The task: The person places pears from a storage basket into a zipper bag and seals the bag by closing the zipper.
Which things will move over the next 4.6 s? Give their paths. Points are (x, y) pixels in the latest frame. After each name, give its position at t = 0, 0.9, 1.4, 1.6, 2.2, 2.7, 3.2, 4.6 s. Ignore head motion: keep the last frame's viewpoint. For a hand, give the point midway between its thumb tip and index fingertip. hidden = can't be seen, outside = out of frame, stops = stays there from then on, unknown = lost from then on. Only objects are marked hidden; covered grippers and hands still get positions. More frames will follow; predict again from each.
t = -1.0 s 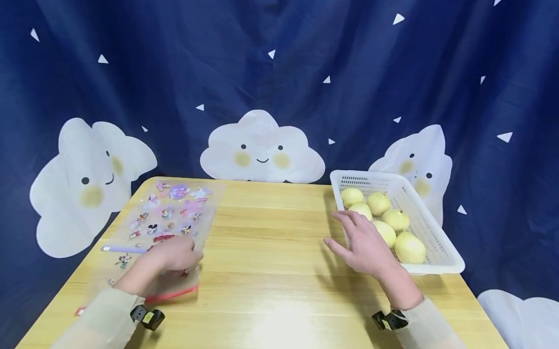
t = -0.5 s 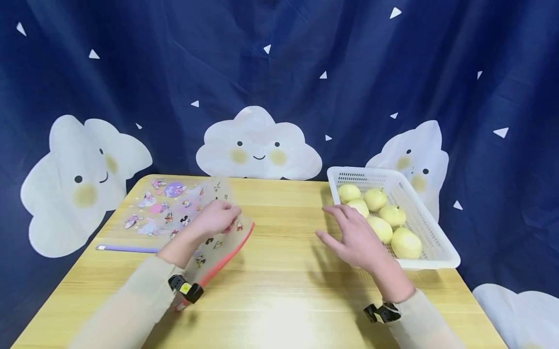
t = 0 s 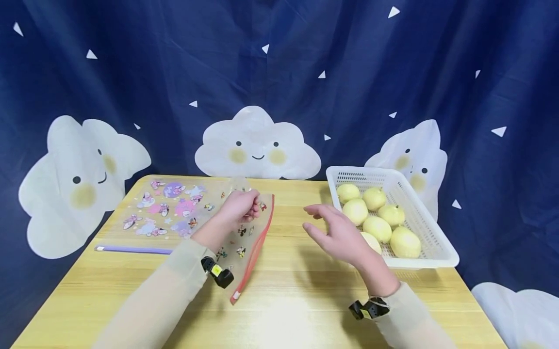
clear cartoon zipper bag with red zip: (232, 239) (261, 230) (258, 229) (253, 224) (267, 233) (259, 228) (256, 220) (265, 217)
left hand: (256, 201) (279, 189) (265, 192) (257, 189) (285, 190) (276, 185) (259, 181) (244, 201)
right hand: (304, 218) (286, 227) (294, 218) (300, 216) (294, 218) (303, 218) (311, 213) (319, 215)

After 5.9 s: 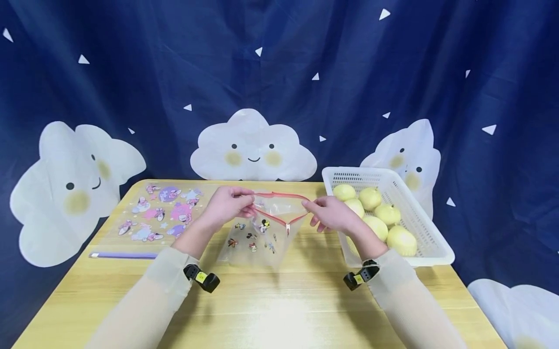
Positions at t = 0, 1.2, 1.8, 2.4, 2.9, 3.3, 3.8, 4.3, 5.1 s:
yellow pear: (387, 214) (387, 214) (387, 214) (385, 212) (377, 187) (347, 174) (305, 181) (287, 199) (259, 225)
right hand: (305, 208) (386, 196) (384, 206) (383, 213) (379, 183) (350, 170) (307, 178) (287, 195) (318, 181)

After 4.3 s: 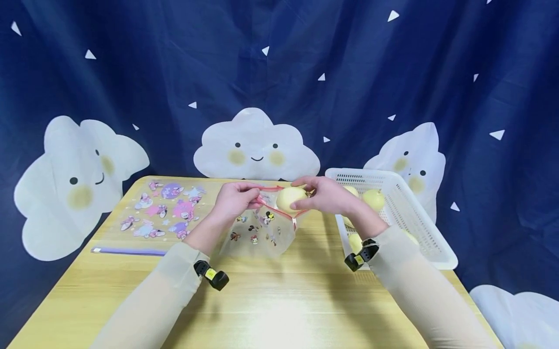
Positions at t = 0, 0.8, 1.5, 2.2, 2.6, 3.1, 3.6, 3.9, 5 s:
yellow pear: (292, 201) (262, 226) stops
yellow pear: (373, 200) (373, 200) (373, 200) (373, 200) (373, 200) (373, 204) (377, 206) (382, 195) (330, 178)
right hand: (291, 196) (322, 182) (376, 189) (377, 191) (375, 200) (373, 202) (378, 202) (382, 191) (335, 174)

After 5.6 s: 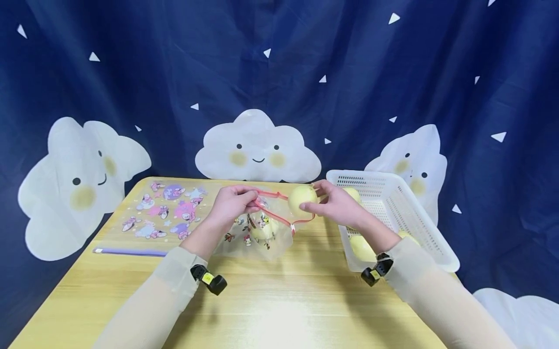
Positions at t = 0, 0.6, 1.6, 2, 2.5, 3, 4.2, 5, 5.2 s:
clear cartoon zipper bag with red zip: (259, 225) (259, 226) (259, 220) (256, 217) (256, 214) (259, 210) (255, 219) stops
yellow pear: (303, 201) (289, 211) (277, 228) (277, 227) (274, 223) (276, 221) (261, 233) stops
yellow pear: (376, 233) (376, 233) (376, 233) (376, 233) (376, 233) (377, 233) (377, 232) (363, 192) (352, 184)
left hand: (257, 193) (259, 193) (258, 182) (257, 175) (254, 172) (259, 166) (246, 175) stops
right hand: (305, 199) (289, 210) (341, 185) (362, 199) (372, 229) (374, 230) (374, 233) (364, 188) (354, 180)

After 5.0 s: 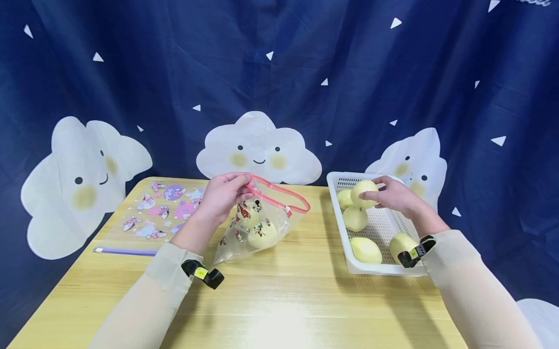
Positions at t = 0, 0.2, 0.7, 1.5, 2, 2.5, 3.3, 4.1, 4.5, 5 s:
yellow pear: (364, 194) (352, 186) (317, 183) (290, 196) (266, 237) (264, 237) (262, 237) (258, 235) stops
right hand: (365, 190) (355, 181) (322, 180) (293, 196) (291, 193) (337, 180) (357, 189) (354, 212) (354, 219) (358, 214)

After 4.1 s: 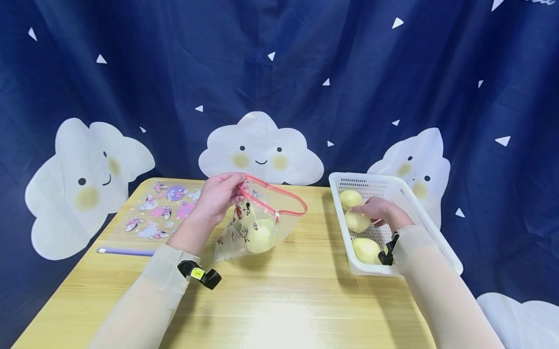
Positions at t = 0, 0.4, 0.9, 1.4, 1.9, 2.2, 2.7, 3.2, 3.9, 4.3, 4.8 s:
yellow pear: (357, 220) (357, 220) (360, 218) (360, 191) (344, 178) (317, 183) (287, 193) (271, 198) (284, 221) (283, 222) (284, 215)
right hand: (356, 212) (356, 219) (360, 215) (363, 186) (349, 172) (322, 180) (291, 190) (284, 194) (304, 203) (282, 230) (272, 232)

